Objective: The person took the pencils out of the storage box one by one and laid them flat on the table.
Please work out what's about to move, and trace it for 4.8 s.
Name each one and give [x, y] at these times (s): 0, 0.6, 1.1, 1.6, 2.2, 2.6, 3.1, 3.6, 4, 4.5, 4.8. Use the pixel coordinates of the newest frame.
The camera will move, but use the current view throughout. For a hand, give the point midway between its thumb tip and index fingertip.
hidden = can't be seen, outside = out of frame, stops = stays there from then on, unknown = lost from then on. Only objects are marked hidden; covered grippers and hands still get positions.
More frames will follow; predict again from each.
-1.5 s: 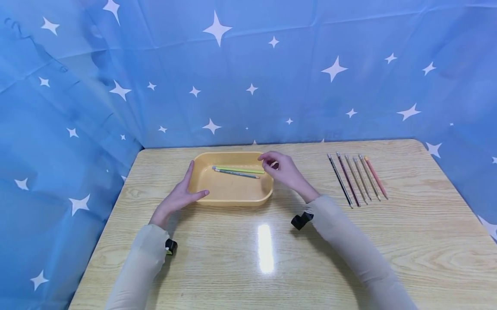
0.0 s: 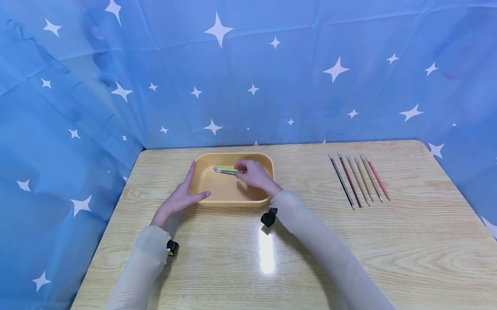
blue pencil: [237, 174] [236, 179] [234, 181] [233, 180] [233, 180] [234, 177] [242, 172] [261, 172] [278, 176] [298, 175] [314, 180]
right hand: [241, 172] [240, 180] [241, 182] [241, 182] [239, 181] [239, 178] [247, 172] [266, 172] [284, 175] [305, 176] [319, 178]

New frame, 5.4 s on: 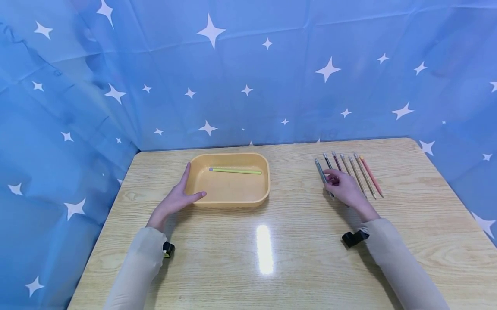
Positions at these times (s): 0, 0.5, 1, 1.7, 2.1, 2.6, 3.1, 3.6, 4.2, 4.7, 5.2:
right hand: [331, 178] [334, 178] [331, 179] [325, 173] [312, 171] [295, 172] [278, 166] [255, 167] [238, 173] stops

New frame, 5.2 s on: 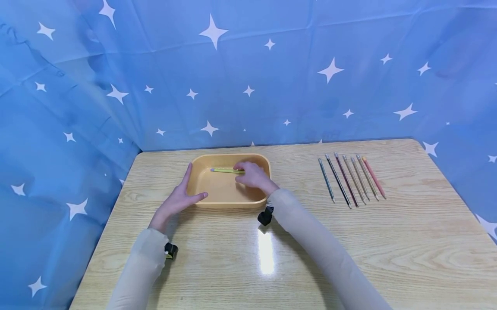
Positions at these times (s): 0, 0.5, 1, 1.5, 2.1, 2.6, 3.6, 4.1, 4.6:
yellow-green pencil: [237, 172] [235, 178] [233, 179] [232, 178] [232, 176] [240, 172] [293, 171] [316, 180] [320, 181]
right hand: [240, 174] [242, 178] [240, 178] [239, 177] [239, 176] [246, 171] [300, 169] [323, 178] [327, 180]

